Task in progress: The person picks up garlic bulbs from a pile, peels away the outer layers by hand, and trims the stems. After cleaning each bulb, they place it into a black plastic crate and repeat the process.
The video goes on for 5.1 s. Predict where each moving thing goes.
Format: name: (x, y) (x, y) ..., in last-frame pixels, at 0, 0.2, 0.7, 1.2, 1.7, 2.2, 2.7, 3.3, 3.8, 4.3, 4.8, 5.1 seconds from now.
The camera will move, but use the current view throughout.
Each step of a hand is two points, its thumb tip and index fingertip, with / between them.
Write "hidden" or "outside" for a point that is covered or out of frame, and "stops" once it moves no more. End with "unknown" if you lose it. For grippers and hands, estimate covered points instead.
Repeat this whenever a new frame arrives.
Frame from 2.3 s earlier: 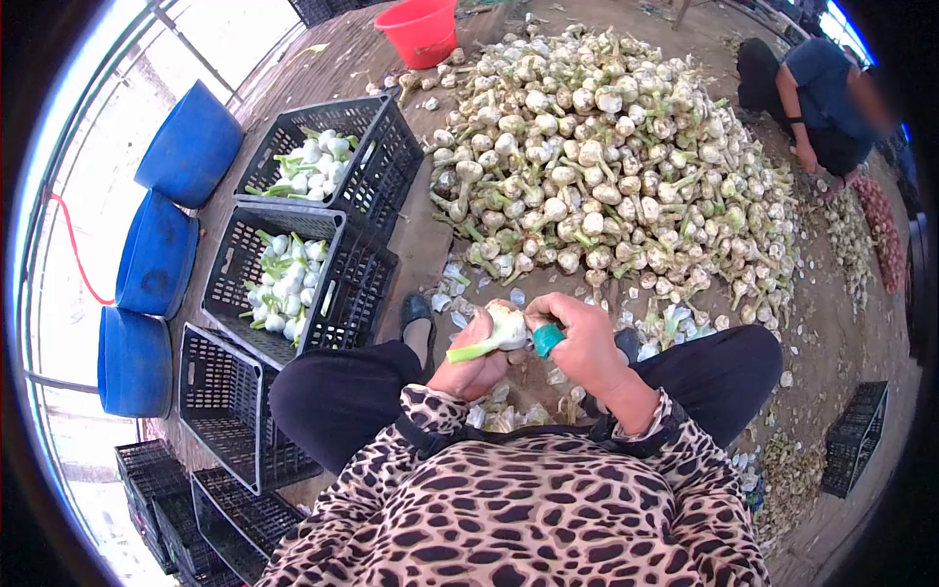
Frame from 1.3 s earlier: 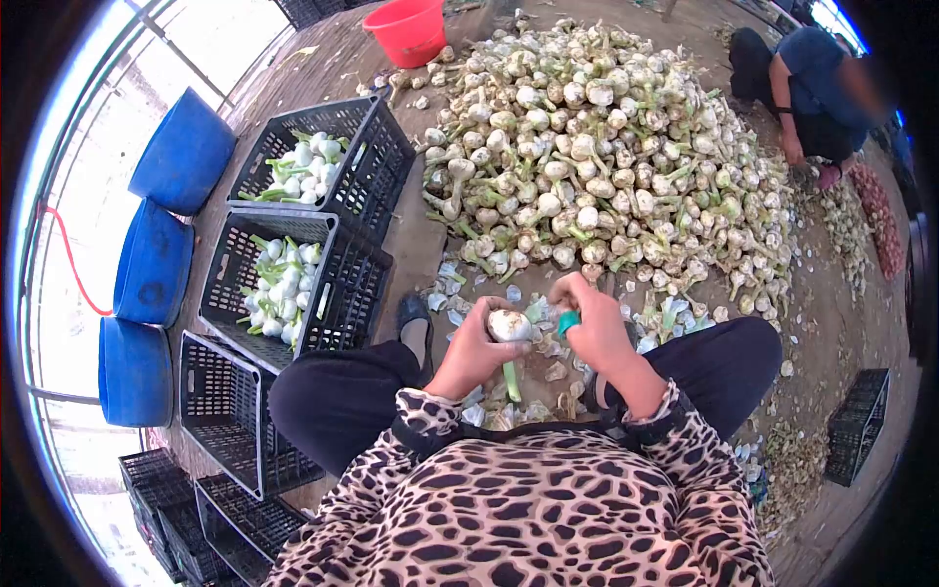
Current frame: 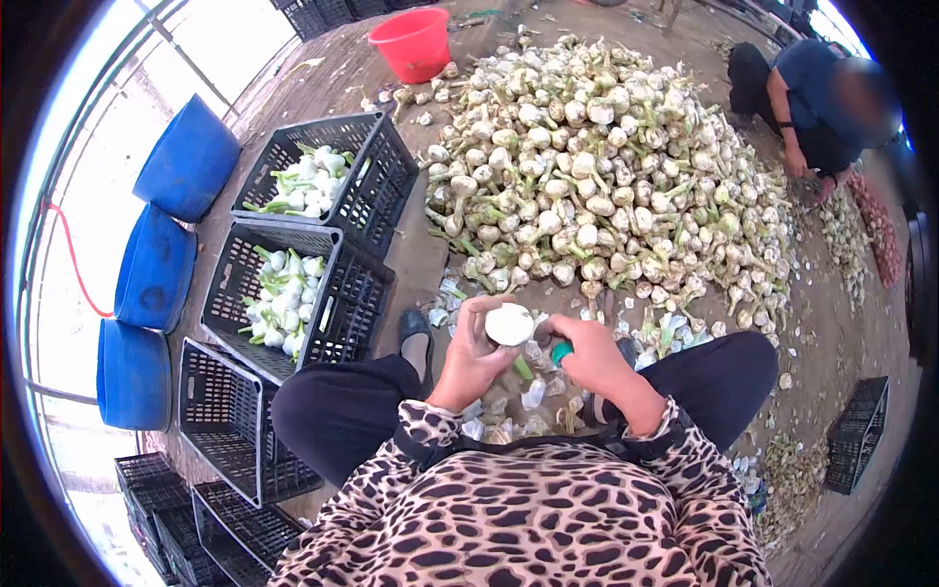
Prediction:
small knife: (552, 346) (536, 383) (512, 337) (515, 348) (527, 340) (509, 359) (506, 362) (409, 322) (583, 257) (563, 257) (558, 309) (547, 313)
garlic bulb with green stem: (509, 324) (496, 323) (479, 326) (488, 340) (482, 338) (481, 341) (480, 336) hidden hidden hidden hidden hidden
garlic bulb with green stem: hidden hidden hidden hidden hidden hidden hidden hidden (561, 266) (520, 255) (519, 304) (513, 307)
left hand: (523, 350)/(502, 300) (516, 348)/(490, 294) (494, 347)/(482, 302) (501, 366)/(499, 315) (475, 335)/(490, 310) (503, 352)/(499, 326) (445, 312)/(461, 307) (441, 325)/(442, 314) (474, 308)/(466, 296) (495, 305)/(484, 291) (523, 330)/(499, 286) (525, 339)/(490, 287)
right hand: (556, 357)/(542, 337) (539, 384)/(522, 357) (508, 336)/(502, 311) (520, 343)/(504, 327) (539, 341)/(522, 325) (517, 342)/(507, 334) (489, 367)/(486, 360) (397, 320)/(394, 312) (579, 248)/(574, 256) (551, 256)/(550, 247) (551, 296)/(542, 292) (538, 298)/(535, 293)

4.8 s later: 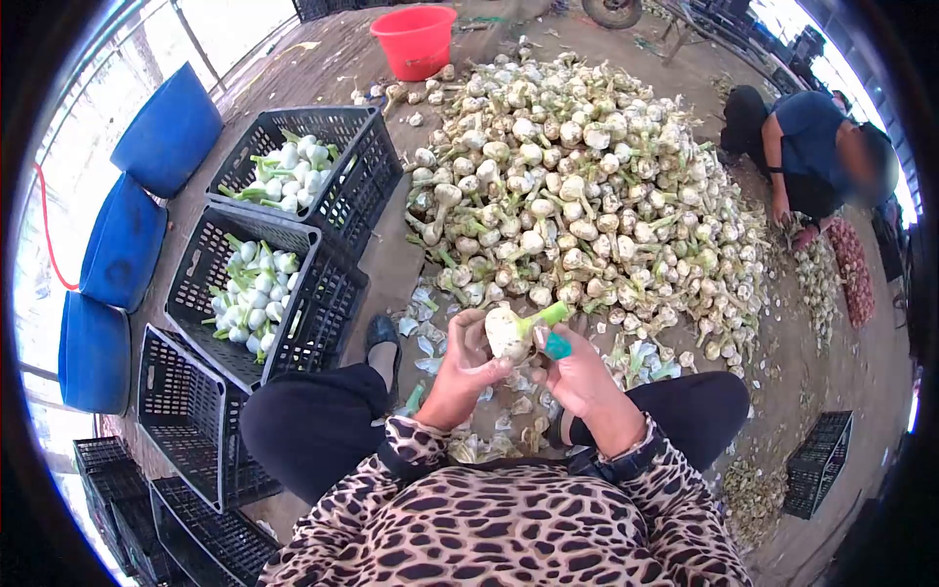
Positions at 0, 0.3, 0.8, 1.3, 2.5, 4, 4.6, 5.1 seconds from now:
small knife: (546, 340) (536, 345) (540, 350) (548, 351) (543, 368) (522, 369) (523, 373) (541, 368)
garlic bulb with green stem: (508, 333) (503, 337) (502, 340) (513, 337) (483, 334) (482, 349) (489, 353) (498, 364)
left hand: (513, 363)/(488, 313) (515, 372)/(481, 314) (485, 342)/(488, 315) (502, 348)/(499, 316) (449, 327)/(488, 320) (463, 343)/(491, 332) (477, 350)/(495, 338) (508, 373)/(502, 348)
right hand: (541, 328)/(531, 321) (529, 330)/(525, 323) (528, 336)/(526, 313) (535, 335)/(537, 322) (527, 366)/(532, 334) (528, 368)/(521, 346) (535, 371)/(531, 353) (543, 364)/(540, 343)

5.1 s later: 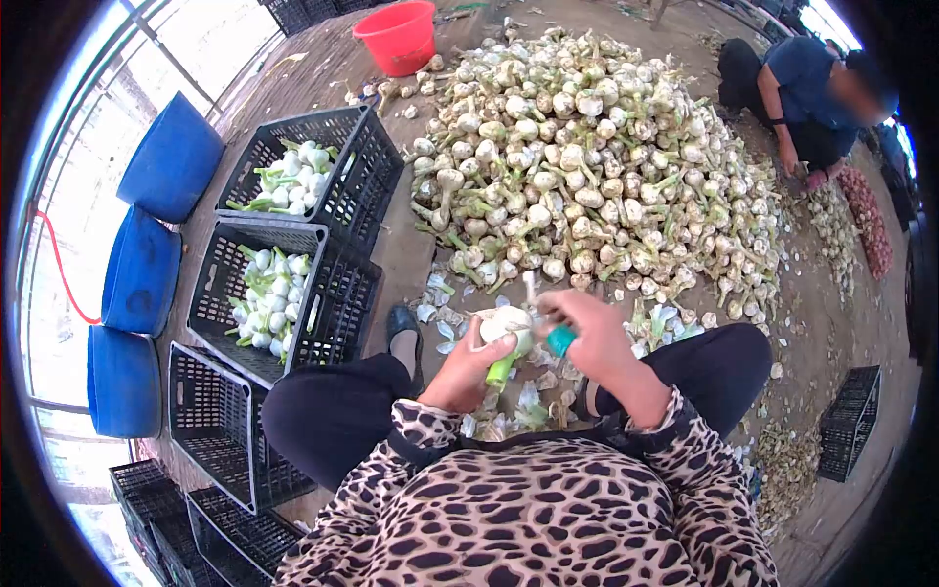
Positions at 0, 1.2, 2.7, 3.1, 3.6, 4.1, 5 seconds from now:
small knife: (549, 332) (533, 338) (475, 228) (478, 252) (484, 296) (520, 304) (529, 303)
garlic bulb with green stem: hidden hidden hidden (456, 254) (454, 282) (495, 305) (495, 303)
left hand: (514, 339)/(510, 317) (507, 347)/(489, 295) (427, 309)/(421, 299) (443, 300)/(437, 291) (460, 293)/(451, 280) (507, 334)/(476, 287) (507, 326)/(479, 287)
right hand: (550, 327)/(545, 307) (530, 325)/(529, 310) (467, 225)/(464, 224) (469, 257)/(459, 245) (470, 295)/(476, 267) (504, 295)/(508, 302) (515, 298)/(511, 287)

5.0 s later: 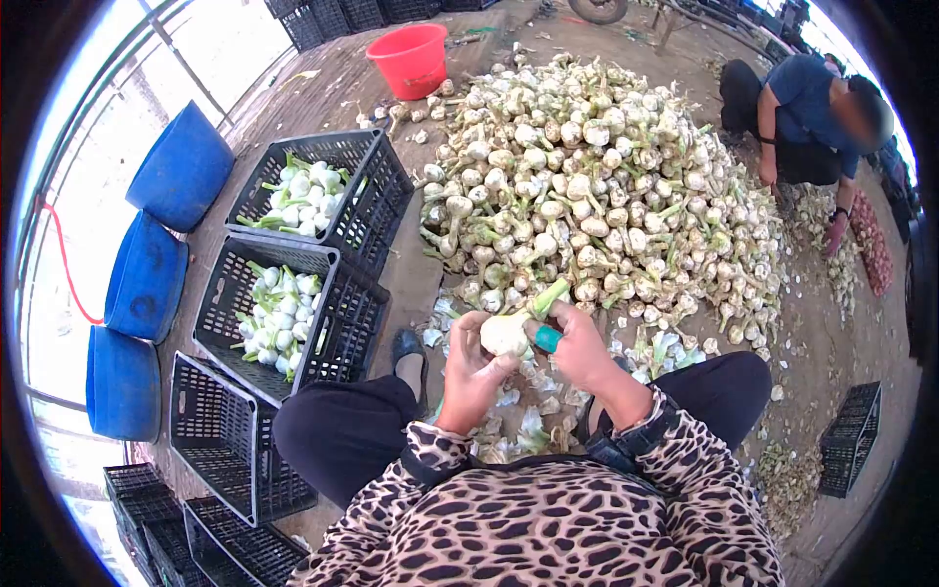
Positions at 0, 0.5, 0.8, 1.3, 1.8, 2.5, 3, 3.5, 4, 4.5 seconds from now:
small knife: (537, 333) (540, 339) (561, 336) (550, 356) (534, 338) (551, 323) (553, 352) (479, 300) (477, 303) (471, 304)
garlic bulb with green stem: (505, 333) (511, 331) (516, 335) (495, 331) (499, 339) (516, 349) (508, 341) (468, 313) hidden hidden
left hand: (516, 355)/(490, 317) (499, 327)/(505, 319) (493, 331)/(511, 318) (484, 340)/(494, 317) (484, 343)/(507, 327) (494, 346)/(521, 337) (514, 367)/(488, 322) (428, 346)/(410, 335) (432, 337)/(418, 326) (444, 330)/(430, 318)
right hand: (524, 329)/(520, 317) (536, 329)/(534, 306) (545, 327)/(537, 304) (543, 350)/(542, 322) (542, 328)/(537, 309) (564, 318)/(559, 304) (560, 352)/(547, 327) (463, 291)/(458, 303) (474, 302)/(469, 294) (472, 302)/(468, 298)

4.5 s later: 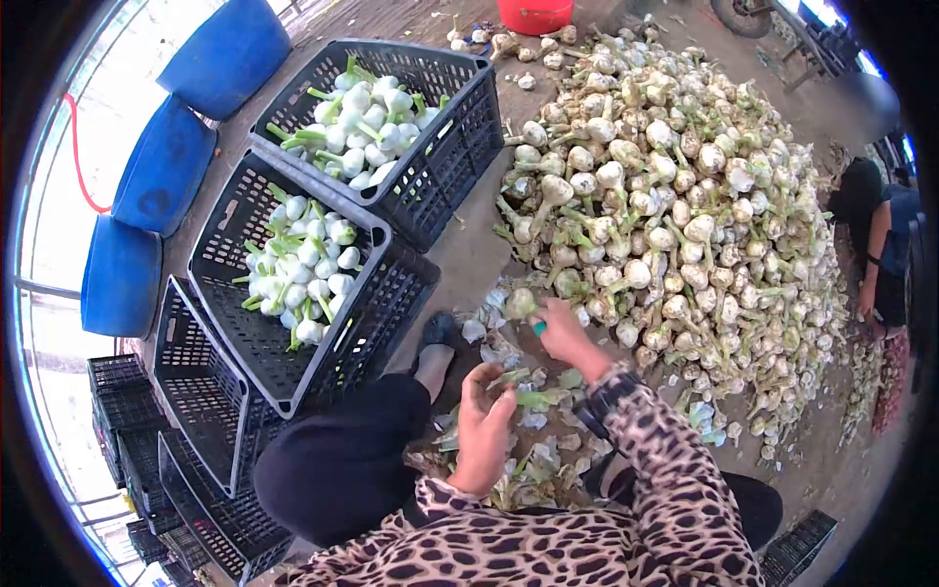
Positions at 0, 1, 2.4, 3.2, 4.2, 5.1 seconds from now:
small knife: (537, 326) (627, 469) (672, 447) (653, 469) (573, 419) (624, 298)
garlic bulb with green stem: (521, 304) (604, 463) (598, 480) (604, 503) (557, 407) hidden
left hand: (511, 395)/(495, 364) (611, 505)/(609, 442) (572, 494)/(611, 461) (605, 521)/(618, 487) (524, 428)/(520, 404) (522, 397)/(515, 376)
right hand: (540, 325)/(535, 316) (621, 466)/(613, 456) (667, 442)/(665, 419) (666, 460)/(676, 452) (561, 418)/(565, 392) (633, 295)/(634, 275)

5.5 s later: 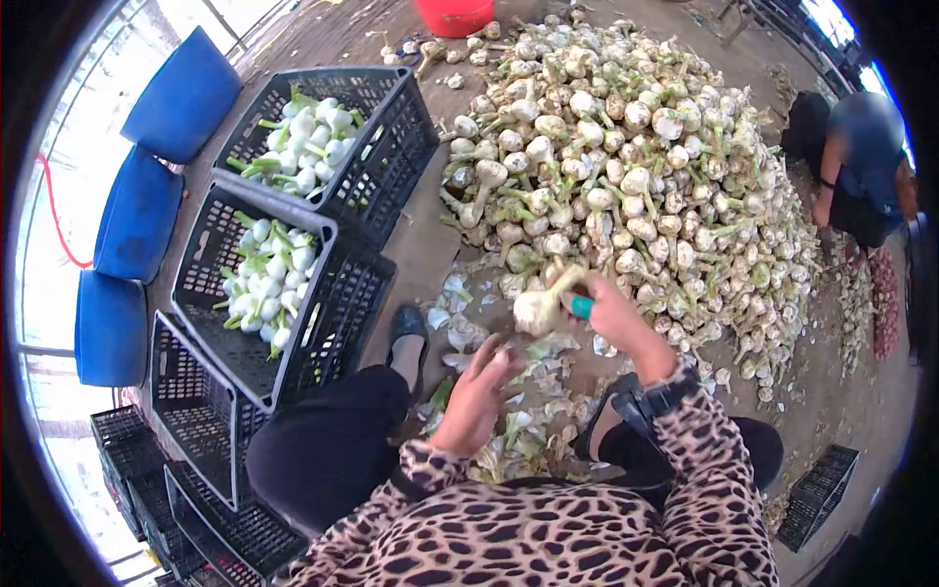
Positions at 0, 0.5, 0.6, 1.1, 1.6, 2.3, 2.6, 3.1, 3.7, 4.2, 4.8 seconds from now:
small knife: (575, 305) (562, 399) (560, 404) (570, 406) (584, 420) (569, 420) (560, 417) (579, 386) (554, 427) (575, 396) (560, 429)
garlic bulb with green stem: (537, 310) (537, 396) (534, 401) (528, 401) (536, 398) (520, 394) (515, 401) (532, 426) (515, 402) (543, 436) (527, 413)
left hand: (502, 358)/(509, 340) (535, 427)/(526, 378) (536, 431)/(520, 378) (515, 425)/(517, 375) (514, 390)/(543, 372) (498, 391)/(527, 373) (506, 406)/(520, 376) (510, 425)/(535, 395) (488, 403)/(521, 379) (524, 448)/(545, 407) (527, 427)/(539, 393)
right hand: (563, 296)/(555, 286) (553, 388)/(543, 389) (550, 394)/(542, 393) (557, 401)/(553, 384) (569, 408)/(568, 380) (555, 423)/(567, 382) (559, 416)/(557, 401) (592, 381)/(593, 367) (560, 424)/(556, 409) (590, 387)/(589, 378) (572, 426)/(569, 413)

